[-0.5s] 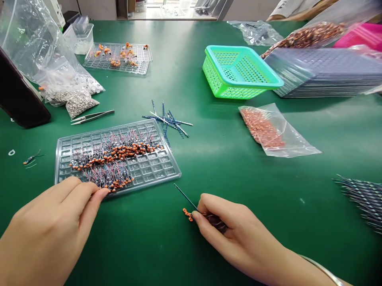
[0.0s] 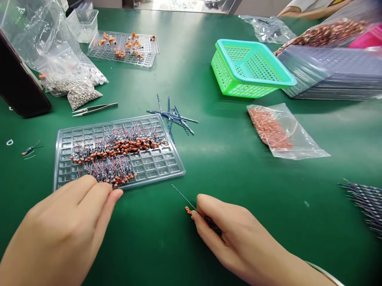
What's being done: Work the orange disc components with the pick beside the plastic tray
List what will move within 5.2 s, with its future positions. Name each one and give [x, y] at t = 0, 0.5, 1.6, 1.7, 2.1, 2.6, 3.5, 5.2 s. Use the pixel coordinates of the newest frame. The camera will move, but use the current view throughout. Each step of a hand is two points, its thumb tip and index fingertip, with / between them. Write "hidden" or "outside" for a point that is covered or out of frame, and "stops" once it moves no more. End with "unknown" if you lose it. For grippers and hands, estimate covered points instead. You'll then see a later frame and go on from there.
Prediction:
thin blue pick strip: [184, 198] [194, 215] [202, 186] [197, 187] [185, 192] [183, 199] [182, 197] hidden
bundle of dark blue circuit strips: [213, 225] [213, 249] [220, 208] [215, 209] [220, 213] [220, 220] [218, 219] hidden
left hand: [114, 198]/[112, 197] [184, 253]/[187, 244] [81, 186]/[83, 195] [85, 185]/[86, 196] [92, 183]/[83, 195] [100, 188]/[90, 191] [97, 190]/[88, 192] unknown
right hand: [194, 211]/[218, 232] [201, 233]/[221, 252] [213, 206]/[205, 207] [206, 206]/[205, 212] [199, 204]/[210, 221] [201, 210]/[213, 227] [198, 209]/[212, 229] unknown

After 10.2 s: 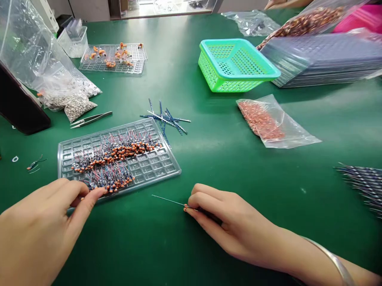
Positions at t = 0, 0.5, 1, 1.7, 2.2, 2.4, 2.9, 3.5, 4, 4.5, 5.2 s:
thin blue pick strip: [169, 200] [164, 209] [167, 216] [197, 194] [178, 185] [178, 182] [174, 190] [177, 184] [178, 184] [176, 184] [171, 192]
bundle of dark blue circuit strips: hidden hidden [196, 233] [217, 219] [214, 202] [214, 201] [212, 207] [211, 203] [209, 207] [207, 207] hidden
right hand: [193, 208]/[197, 222] [193, 209]/[199, 231] [187, 233]/[190, 249] [214, 226]/[196, 214] [195, 195]/[202, 208] [197, 194]/[202, 206] [194, 200]/[201, 215] [193, 197]/[202, 211] [190, 198]/[202, 213] [191, 199]/[205, 214] [184, 202]/[196, 218]

